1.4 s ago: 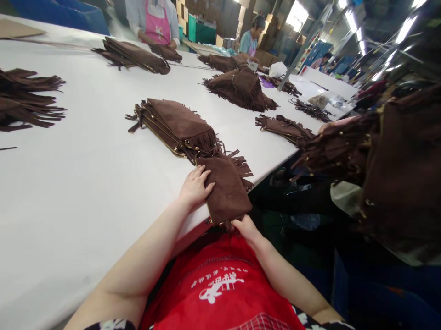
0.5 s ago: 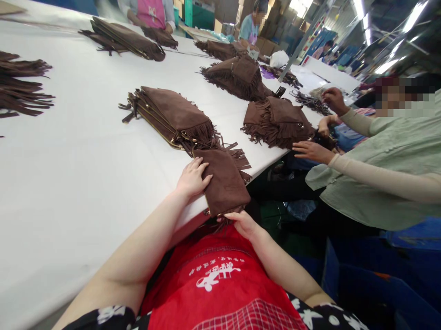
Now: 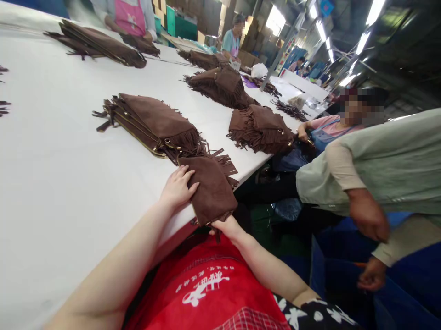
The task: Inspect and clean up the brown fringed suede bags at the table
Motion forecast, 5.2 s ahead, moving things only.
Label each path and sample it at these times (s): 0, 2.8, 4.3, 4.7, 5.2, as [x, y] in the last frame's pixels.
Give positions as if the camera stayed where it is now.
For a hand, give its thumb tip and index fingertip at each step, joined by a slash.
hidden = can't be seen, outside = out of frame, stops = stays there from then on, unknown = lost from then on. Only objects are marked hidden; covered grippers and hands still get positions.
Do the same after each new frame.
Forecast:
brown fringed suede bag: [210, 189] [201, 182] [207, 182] stops
left hand: [197, 183]/[193, 172] [184, 176]/[189, 171] [196, 186]/[196, 175] stops
right hand: [207, 224]/[208, 219] [216, 216]/[215, 215] [208, 224]/[206, 225] [231, 224]/[230, 222] [209, 213]/[208, 208]

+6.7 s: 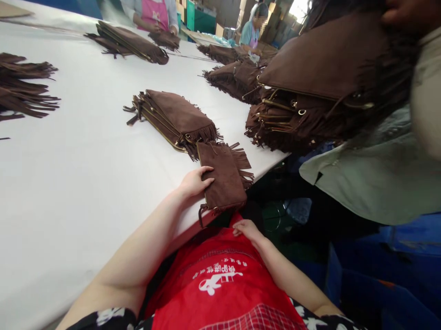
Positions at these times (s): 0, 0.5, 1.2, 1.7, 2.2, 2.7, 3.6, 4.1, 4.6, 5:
right hand: [234, 224]/[235, 225] [229, 207]/[227, 203] [238, 206]/[239, 194] [228, 210]/[227, 206] [243, 218]/[245, 215] [226, 208]/[225, 202] [239, 208]/[239, 194] [221, 209]/[219, 199] [238, 219]/[238, 216] [232, 209]/[229, 202]

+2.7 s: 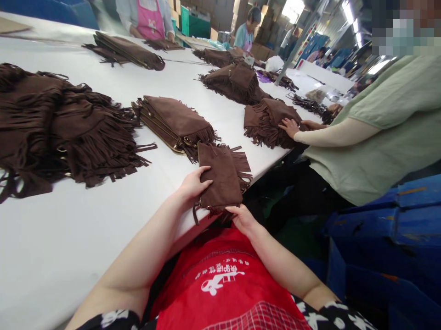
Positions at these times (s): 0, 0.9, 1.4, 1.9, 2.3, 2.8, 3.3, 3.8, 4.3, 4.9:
right hand: [226, 208]/[225, 202] [239, 207]/[239, 194] [221, 209]/[219, 200] [239, 218]/[239, 216] [232, 209]/[229, 202] [220, 220]/[220, 219] [242, 210]/[243, 200] [224, 219]/[223, 217] [236, 207]/[235, 204] [242, 207]/[247, 196]

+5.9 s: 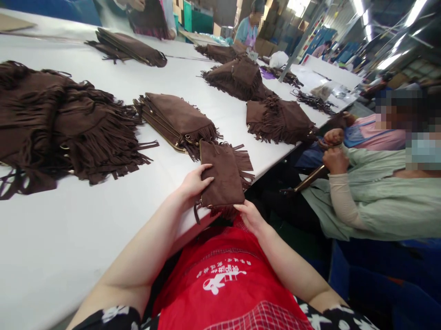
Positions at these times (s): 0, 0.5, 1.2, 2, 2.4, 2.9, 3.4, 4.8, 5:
right hand: [235, 207]/[233, 199] [227, 215]/[229, 215] [235, 207]/[236, 203] [234, 206]/[234, 203] [231, 217]/[231, 214] [239, 205]/[238, 197] [237, 216]/[237, 217] [239, 213]/[236, 212] [236, 225]/[236, 225]

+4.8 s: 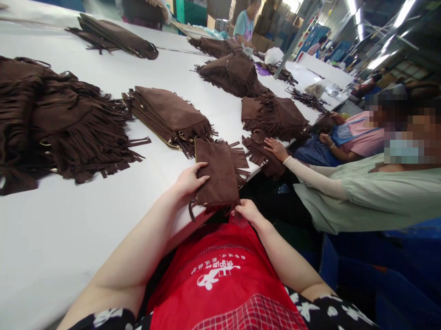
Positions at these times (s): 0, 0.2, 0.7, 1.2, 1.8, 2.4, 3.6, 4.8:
left hand: [209, 177]/[207, 164] [208, 177]/[207, 164] [208, 176]/[205, 162] [207, 176]/[206, 162] [207, 175]/[207, 162] [190, 160]/[187, 153] [199, 166]/[195, 167] [198, 165]/[195, 166]
right hand: [234, 210]/[231, 209] [231, 221]/[231, 221] [235, 204]/[232, 204] [239, 216]/[241, 216] [239, 205]/[235, 208] [222, 232]/[215, 235] [229, 217]/[226, 206] [217, 213]/[217, 200]

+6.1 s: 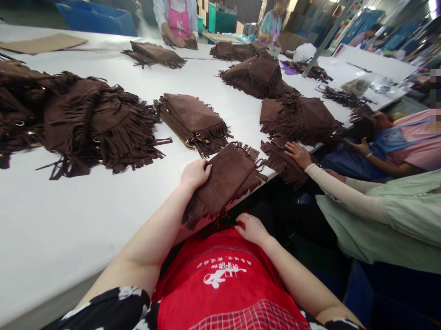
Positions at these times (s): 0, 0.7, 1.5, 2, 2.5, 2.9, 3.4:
left hand: [210, 164]/[207, 165] [210, 164]/[207, 166] [210, 165]/[207, 166] [211, 165]/[207, 166] [219, 167]/[214, 166] stops
right hand: [238, 224]/[236, 221] [232, 213]/[229, 216] [230, 208]/[223, 204] [237, 223]/[232, 223] [215, 228]/[213, 212] [223, 230]/[220, 219] [222, 228]/[221, 210]

